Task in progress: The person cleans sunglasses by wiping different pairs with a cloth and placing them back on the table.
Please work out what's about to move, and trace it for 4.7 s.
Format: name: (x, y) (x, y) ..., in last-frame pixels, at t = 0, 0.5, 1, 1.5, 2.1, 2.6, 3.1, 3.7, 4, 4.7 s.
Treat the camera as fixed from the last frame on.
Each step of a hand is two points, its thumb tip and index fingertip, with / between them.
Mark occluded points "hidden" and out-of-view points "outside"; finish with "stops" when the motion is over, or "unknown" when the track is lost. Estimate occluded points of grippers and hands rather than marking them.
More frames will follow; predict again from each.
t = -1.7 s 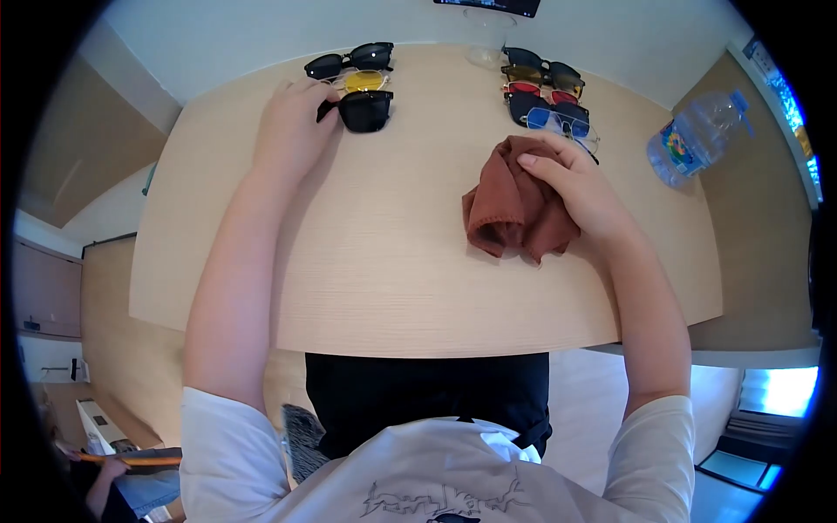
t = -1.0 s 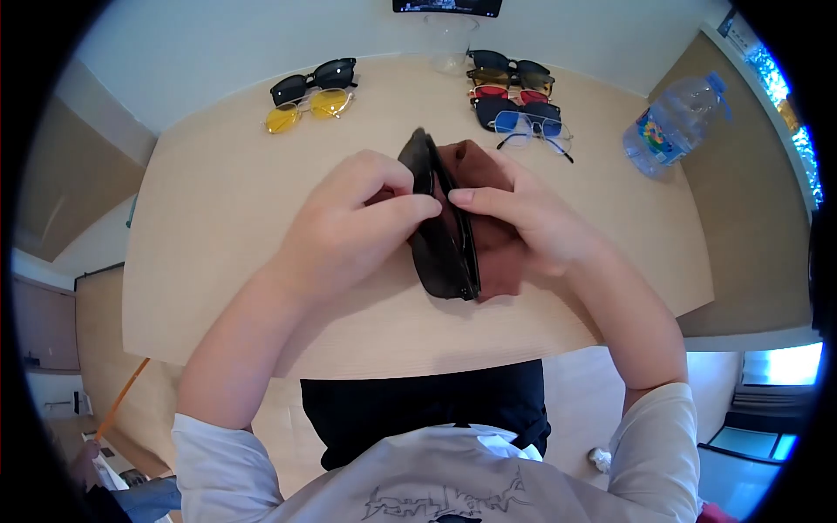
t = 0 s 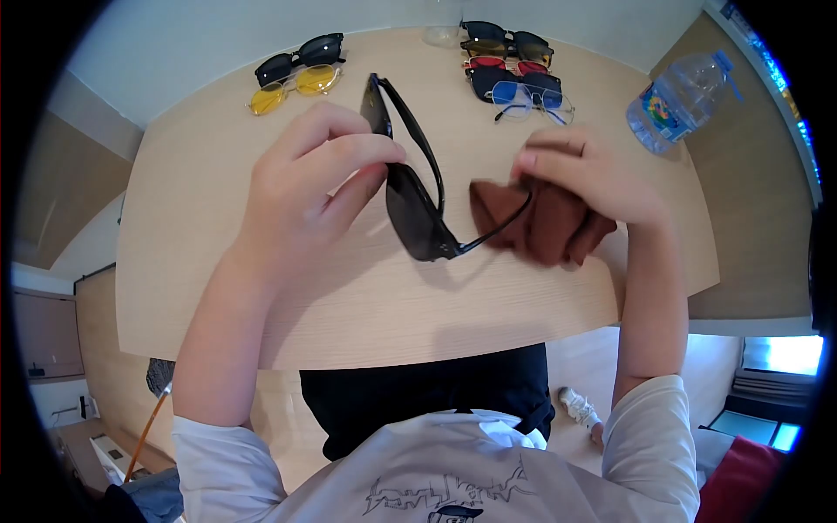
brown cleaning cloth: (547, 220) (570, 112) (491, 114) (550, 173) (480, 161) (546, 180) (492, 184) (551, 112) (534, 107) (482, 198)
black thick-framed sunglasses: (405, 177) (422, 181) (458, 195) (378, 128) (442, 215) (382, 163) (439, 232) (388, 163) (385, 177) (380, 189)
left hand: (374, 167)/(397, 152) (392, 174)/(412, 163) (432, 191)/(454, 178) (383, 130)/(386, 100) (426, 204)/(449, 188) (389, 164)/(392, 137) (411, 193)/(432, 148) (357, 147)/(376, 133) (346, 171)/(364, 151) (356, 194)/(371, 178)
right hand: (521, 180)/(518, 189) (584, 79)/(574, 60) (502, 182)/(489, 154) (545, 115)/(520, 88) (492, 184)/(473, 124) (557, 157)/(526, 146) (540, 198)/(477, 130) (588, 82)/(549, 70) (592, 101)/(543, 46) (506, 175)/(518, 188)

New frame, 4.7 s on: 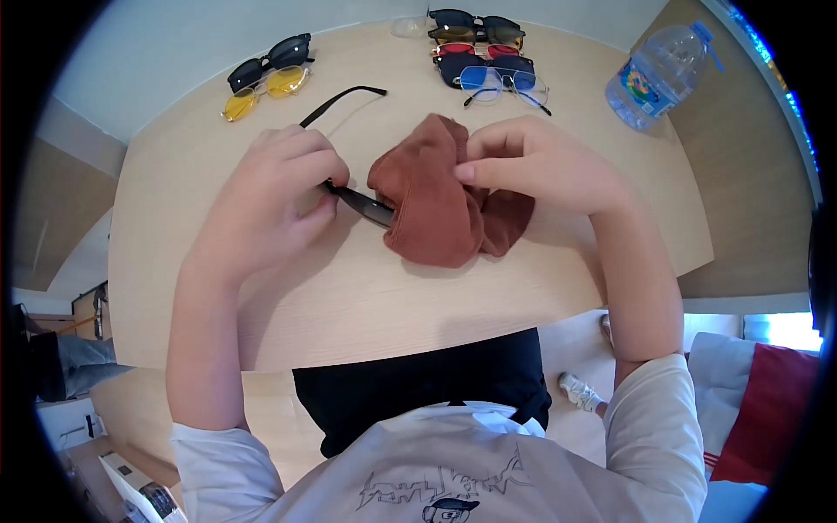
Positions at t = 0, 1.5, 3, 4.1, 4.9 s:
brown cleaning cloth: (442, 194) (479, 214) (505, 220) (518, 278) (521, 189)
black thick-framed sunglasses: (340, 194) (319, 187) (319, 187) (319, 187) (332, 202)
left hand: (319, 200)/(330, 184) (200, 276)/(178, 203) (232, 498)/(159, 492) (532, 236)/(557, 211) (313, 211)/(309, 195)
right hand: (464, 170)/(479, 181) (558, 208)/(539, 190) (595, 140)/(577, 138) (534, 226)/(500, 222) (473, 157)/(438, 148)

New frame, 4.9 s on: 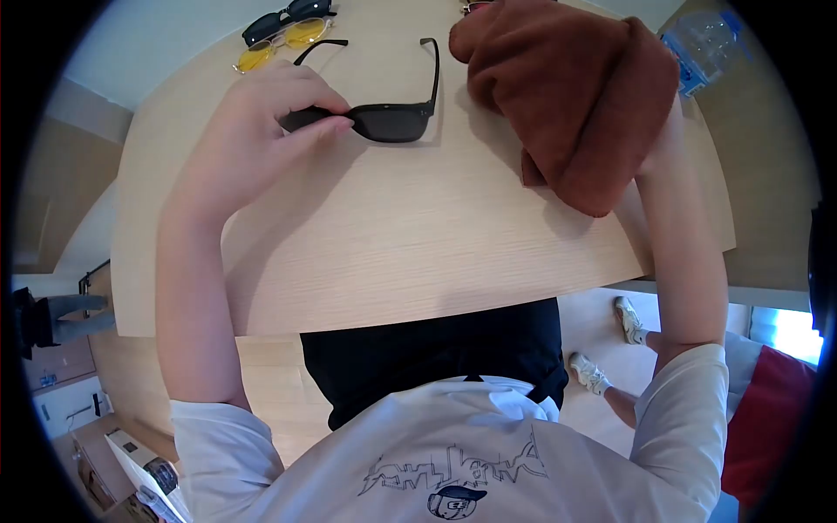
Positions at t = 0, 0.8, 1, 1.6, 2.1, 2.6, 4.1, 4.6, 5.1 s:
brown cleaning cloth: (570, 99) (455, 132) (472, 126) (436, 164) (475, 173) (467, 141) (522, 106) (507, 122) (528, 98)
black thick-framed sunglasses: (356, 119) (382, 92) (363, 79) (442, 64) (461, 70) (389, 47) (393, 95) (402, 127) (391, 138)
left hand: (334, 125)/(330, 110) (360, 108)/(354, 97) (352, 93)/(342, 81) (408, 93)/(407, 79) (392, 113)/(398, 92) (362, 64)/(361, 60) (359, 115)/(359, 99) (376, 150)/(378, 127) (352, 148)/(378, 129)
right hand: (522, 60)/(481, 55) (441, 106)/(430, 78) (443, 93)/(438, 61) (396, 127)/(384, 113) (440, 140)/(425, 103) (446, 89)/(424, 79) (503, 36)/(459, 39) (496, 47)/(434, 68) (570, 11)/(519, 9)

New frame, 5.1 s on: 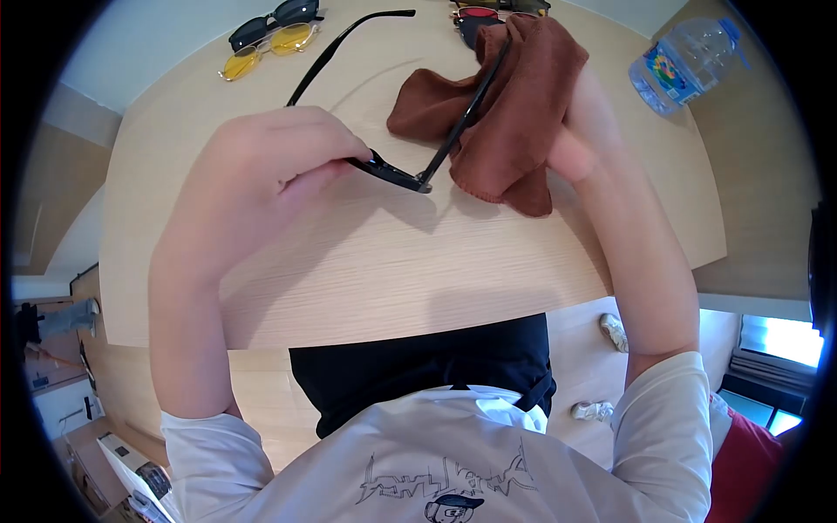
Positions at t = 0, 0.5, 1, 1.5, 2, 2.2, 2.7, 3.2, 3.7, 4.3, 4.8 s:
brown cleaning cloth: (507, 115) (505, 118) (473, 133) (526, 81) (540, 89) (491, 150) (503, 120) (459, 180) (546, 122) (508, 146) (489, 157)
black thick-framed sunglasses: (366, 160) (310, 133) (413, 204) (340, 155) (311, 109) (341, 122) (322, 100) (366, 125) (385, 161) (389, 160) (403, 184)
left hand: (327, 170)/(352, 151) (287, 123)/(312, 106) (395, 201)/(410, 197) (338, 152)/(344, 130) (294, 111)/(312, 88) (306, 115)/(333, 94) (296, 98)/(317, 77) (358, 159)/(404, 123) (381, 189)/(415, 162) (372, 162)/(398, 123) (387, 178)/(418, 164)
right hand: (553, 23)/(500, 22) (470, 61)/(435, 67) (427, 119)/(403, 77) (518, 41)/(503, 12) (492, 108)/(467, 40) (454, 210)/(413, 136) (453, 131)/(427, 62) (405, 207)/(377, 160) (503, 104)/(500, 79) (455, 132)/(439, 80) (427, 125)/(394, 117)

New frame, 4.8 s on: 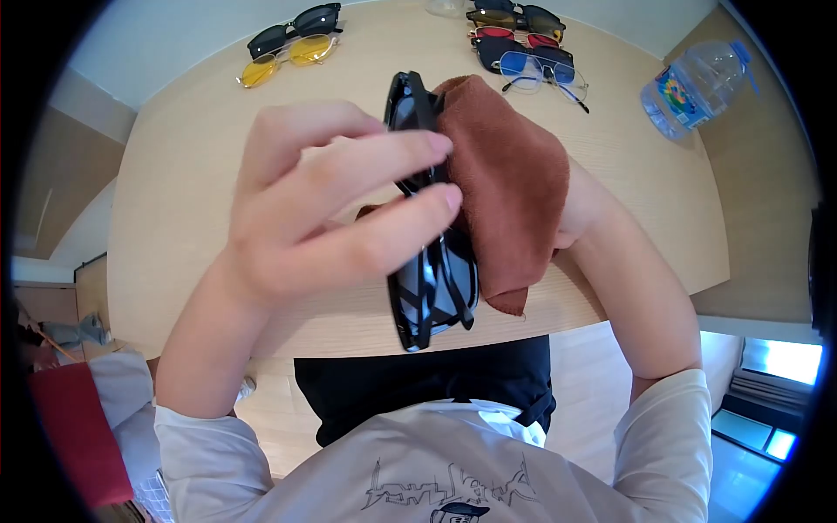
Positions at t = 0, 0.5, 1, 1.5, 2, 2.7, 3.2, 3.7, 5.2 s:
brown cleaning cloth: (504, 186) (514, 169) (498, 161) (461, 234) (481, 220) (504, 164) (505, 154) (499, 140) (490, 168)
black thick-framed sunglasses: (425, 212) (397, 188) (372, 139) (394, 156) (432, 132) (421, 101) (421, 121) (411, 116) (445, 140)
left hand: (409, 203)/(441, 196) (382, 165)/(378, 143) (344, 130)/(345, 81) (361, 140)/(393, 111) (374, 133)/(414, 78) (401, 130)/(400, 81) (409, 138)/(405, 103) (393, 119)/(383, 93) (430, 159)/(424, 90)
right hand: (448, 153)/(415, 141) (493, 221)/(441, 134) (477, 121)/(451, 138) (441, 202)/(405, 199) (464, 102)/(413, 119) (492, 95)/(443, 88) (502, 90)/(458, 102) (526, 56)/(495, 58) (430, 141)/(397, 124)

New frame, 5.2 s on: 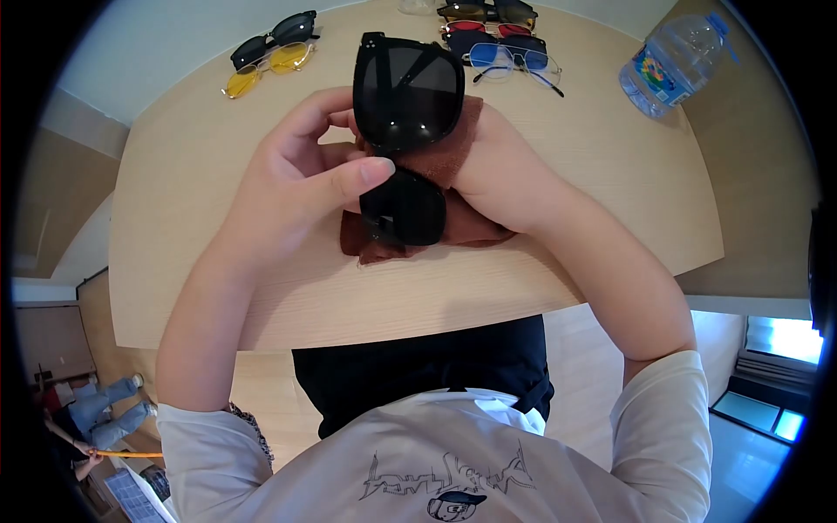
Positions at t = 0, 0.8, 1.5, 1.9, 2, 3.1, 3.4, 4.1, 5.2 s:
brown cleaning cloth: (447, 167) (427, 196) (416, 206) (417, 217) (418, 199) (420, 111) (386, 156) (448, 346) (439, 342)
black thick-framed sunglasses: (403, 146) (385, 186) (333, 138) (382, 165) (404, 129) (383, 185) (272, 43) (541, 99) (543, 105)
left hand: (387, 166)/(384, 101) (376, 147)/(371, 96) (280, 88)/(316, 64) (382, 145)/(387, 102) (374, 126)/(360, 76) (340, 122)/(359, 98) (266, 85)/(285, 75) (555, 94)/(542, 76) (543, 74)/(530, 62)
right hand: (389, 148)/(361, 135) (403, 179)/(349, 145) (389, 161)/(355, 163) (397, 164)/(361, 144) (409, 134)/(377, 112) (414, 169)/(386, 136) (410, 227)/(396, 210) (454, 348)/(442, 362) (458, 330)/(443, 352)

